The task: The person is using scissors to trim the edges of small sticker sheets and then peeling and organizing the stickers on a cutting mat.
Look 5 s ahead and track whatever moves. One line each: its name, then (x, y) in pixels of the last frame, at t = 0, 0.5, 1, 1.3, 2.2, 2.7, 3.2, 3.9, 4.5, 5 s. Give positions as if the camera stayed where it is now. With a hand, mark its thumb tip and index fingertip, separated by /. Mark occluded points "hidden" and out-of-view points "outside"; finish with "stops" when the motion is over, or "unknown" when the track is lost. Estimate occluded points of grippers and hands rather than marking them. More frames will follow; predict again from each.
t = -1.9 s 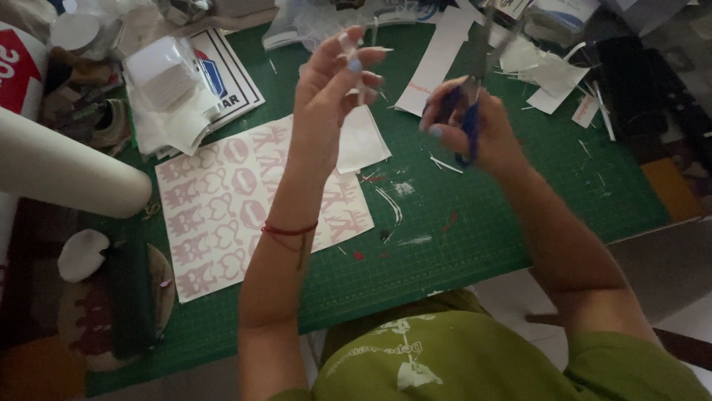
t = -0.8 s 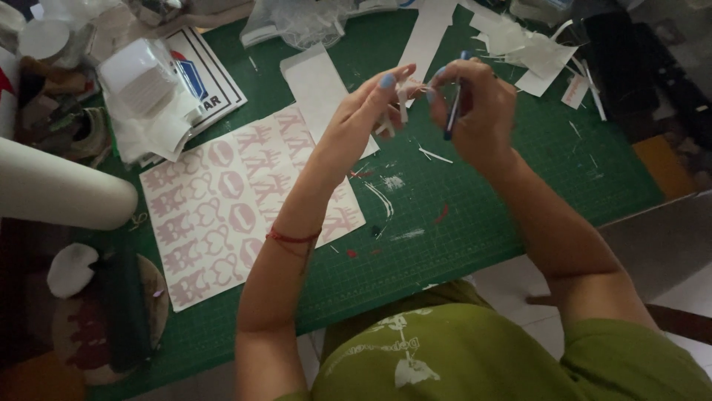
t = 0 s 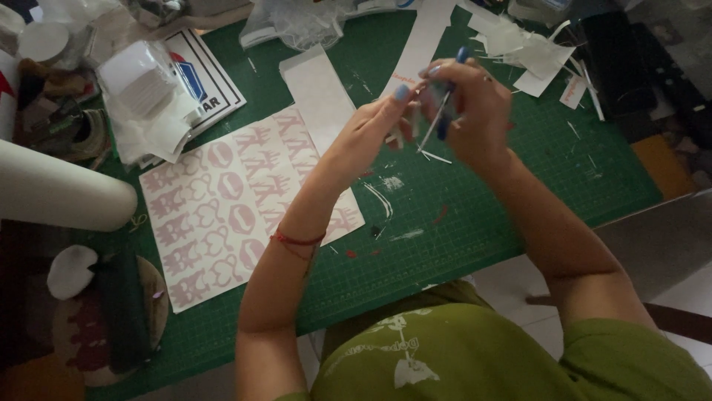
blue-handled scissors: (444, 102) (470, 84) (426, 104) (422, 115) (529, 46) (557, 39) (551, 39) (552, 44) (557, 21) (561, 11)
long white sticker strip with grey trefoil logos: (423, 42) (423, 42) (423, 42) (423, 42) (423, 42) (419, 54) (393, 45) (392, 41) (398, 50) (397, 46)
left hand: (401, 96)/(431, 120) (362, 71)/(376, 45) (359, 74)/(380, 43) (349, 69)/(382, 48) (271, 60)/(288, 23) (382, 105)/(403, 84) (352, 63)/(357, 51) (343, 64)/(350, 53) (345, 73)/(352, 65) (343, 71)/(352, 63)
right hand: (420, 90)/(439, 68) (430, 92)/(447, 73) (405, 111)/(421, 81) (407, 122)/(414, 92) (540, 61)/(543, 49) (569, 27)/(582, 8) (536, 38)/(552, 24) (532, 39)/(538, 35) (532, 30)/(550, 7) (536, 29)/outside

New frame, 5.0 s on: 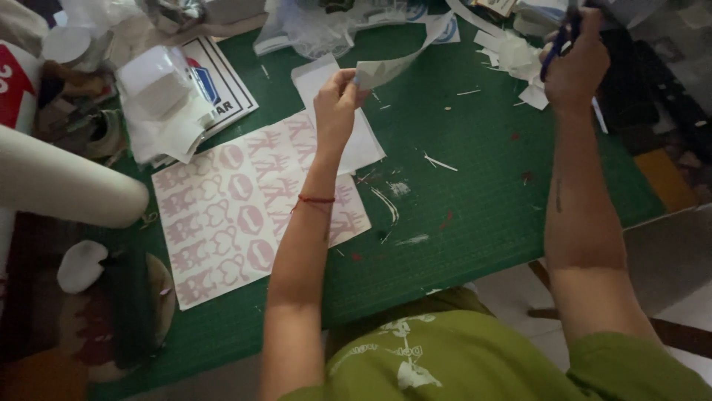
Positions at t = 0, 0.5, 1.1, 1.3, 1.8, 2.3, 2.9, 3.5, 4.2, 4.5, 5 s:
blue-handled scissors: (566, 29) (574, 18) (576, 18) (578, 15) (578, 13) (446, 97) (473, 83) (493, 58) (508, 47) (519, 42) (520, 43)
long white sticker strip with grey trefoil logos: (409, 58) (412, 27) outside outside outside (425, 89) (427, 107) (363, 78) (360, 74) (362, 52) (368, 58)
left hand: (355, 80)/(364, 73) (348, 56)/(352, 45) (299, 37)/(299, 16) (297, 36)/(299, 15) (299, 38)/(301, 18) (408, 84)/(413, 72) (393, 69)/(395, 62) (259, 30)/(270, 56) (235, 25)/(252, 22) (218, 35)/outside (345, 72)/(341, 41)
right hand: (543, 45)/(575, 15) (555, 30)/(586, 9) (563, 31)/(580, 11) (545, 39)/(572, 17) (549, 31)/(570, 12) (426, 101)/(442, 64) (434, 97)/(447, 86) (449, 89)/(455, 79) (459, 81)/(468, 72) (464, 76)/(474, 70) (465, 73)/(477, 68)

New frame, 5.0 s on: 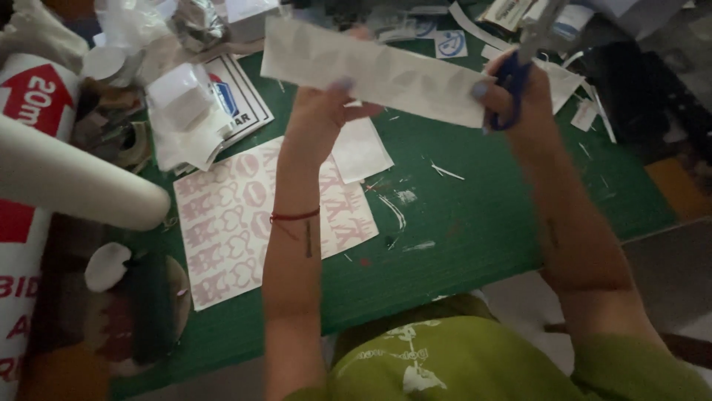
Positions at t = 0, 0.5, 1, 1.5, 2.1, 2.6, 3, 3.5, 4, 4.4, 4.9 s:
blue-handled scissors: (523, 58) (534, 49) (522, 53) (444, 93) (449, 87) (449, 86) (452, 85) (455, 86) (472, 80) (479, 73) (516, 51)
long white sticker strip with grey trefoil logos: (376, 74) (321, 51) (333, 58) (319, 47) (329, 49) (332, 50) (334, 49) (333, 47) (352, 61) stops
left hand: (355, 86)/(352, 58) (318, 53)/(313, 32) (334, 58)/(336, 43) (316, 54)/(310, 33) (328, 55)/(328, 36) (330, 57)/(328, 38) (331, 58)/(330, 38) (331, 57)/(329, 36) (354, 62)/(353, 50) (350, 60)/(367, 51) (357, 64)/(354, 48)
right hand: (470, 86)/(482, 82) (488, 70)/(496, 65) (472, 76)/(485, 60) (428, 122)/(426, 120) (431, 119)/(431, 116) (430, 121)/(428, 117) (433, 117)/(436, 119) (431, 114)/(443, 119) (443, 105)/(446, 105) (452, 98)/(460, 106) (483, 68)/(477, 67)

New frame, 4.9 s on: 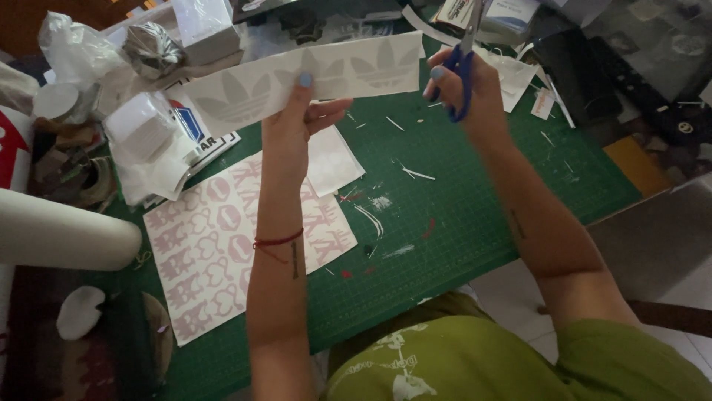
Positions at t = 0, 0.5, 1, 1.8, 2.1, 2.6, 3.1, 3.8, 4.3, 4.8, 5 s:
blue-handled scissors: (465, 49) (468, 54) (480, 45) (469, 53) (492, 47) (441, 67) (382, 123) stops
long white sticker strip with grey trefoil logos: (307, 76) (325, 91) (303, 72) (339, 79) (388, 127) (359, 103) (332, 93) (338, 94) stops
left hand: (309, 78)/(306, 61) (331, 88)/(342, 81) (306, 81)/(309, 72) (338, 88)/(350, 91) (326, 142)/(342, 114) (355, 105)/(354, 122) (324, 80)/(325, 103) (329, 82)/(330, 99) (332, 81)/(332, 105) stops
right hand: (436, 69)/(431, 68) (439, 74)/(438, 80) (446, 63)/(445, 68) (436, 72)/(438, 78) (462, 68)/(465, 83) (413, 93)/(409, 92) (370, 159)/(364, 145) stops

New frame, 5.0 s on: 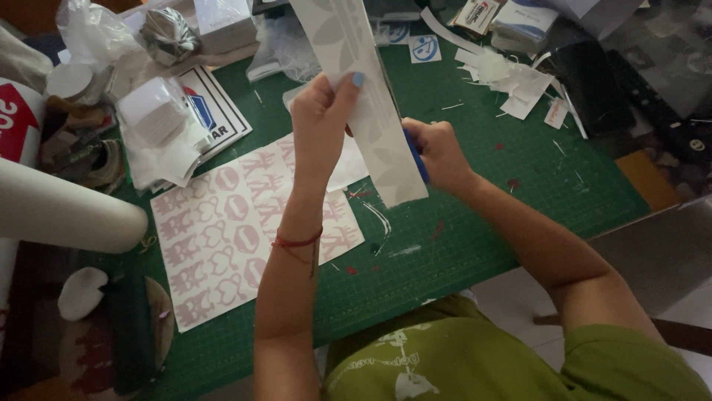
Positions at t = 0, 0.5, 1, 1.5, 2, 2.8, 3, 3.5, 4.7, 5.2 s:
blue-handled scissors: (402, 123) (408, 123) (409, 120) (423, 112) (423, 112) (428, 105) (433, 104) (433, 105) (506, 52) (483, 50)
long white sticker strip with grey trefoil logos: (363, 91) (375, 100) (377, 104) (397, 117) (397, 116) (401, 108) (406, 107) (407, 106) (382, 93) (350, 96)
left hand: (355, 78)/(354, 100) (371, 84)/(375, 103) (373, 85)/(376, 100) (393, 98)/(391, 116) (396, 99)/(393, 119) (398, 96)/(401, 114) (394, 93)/(402, 111) (393, 98)/(401, 114) (362, 103)/(363, 117) (327, 90)/(342, 71)
right hand: (381, 157)/(382, 142) (385, 151)/(386, 138) (383, 141)/(402, 150) (388, 128)/(403, 138) (390, 125)/(405, 136) (392, 118)/(410, 131) (397, 112)/(411, 128) (399, 109)/(410, 124) (483, 52)/(466, 64) (507, 56)/(443, 66)

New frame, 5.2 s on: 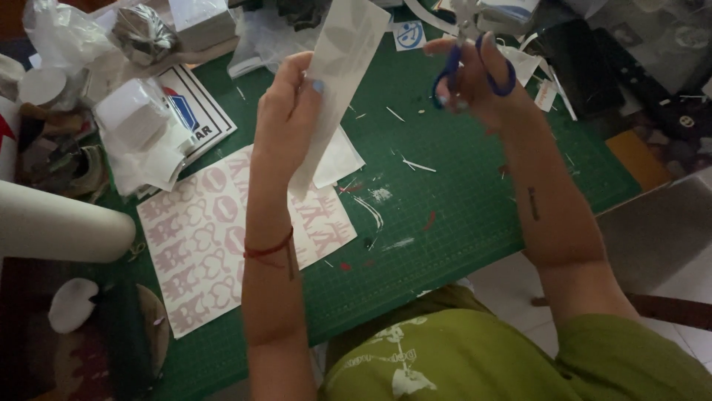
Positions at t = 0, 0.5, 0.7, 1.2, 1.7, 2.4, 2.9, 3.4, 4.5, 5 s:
blue-handled scissors: (468, 36) (441, 77) (427, 94) (424, 98) (464, 54) (459, 52) (488, 32) (505, 26) (439, 67) (437, 63)
long white sticker strip with grey trefoil logos: (334, 89) (344, 82) (362, 104) (383, 120) (384, 126) (383, 123) (371, 115) (335, 115) (340, 130) (338, 128)
left hand: (309, 84)/(324, 64) (337, 84)/(350, 83) (363, 105)/(371, 103) (376, 110)/(388, 105) (382, 118)/(397, 110) (383, 114)/(397, 111) (366, 109)/(380, 103) (321, 100)/(338, 95) (329, 111)/(346, 111) (324, 109)/(341, 110)
right hand: (493, 40)/(429, 54) (490, 85)/(398, 78) (479, 101)/(378, 115) (494, 90)/(421, 159) (441, 74)/(433, 60) (431, 70)/(423, 63) (477, 30)/(472, 31) (485, 47)/(503, 20) (407, 106)/(409, 78) (408, 104)/(407, 79)

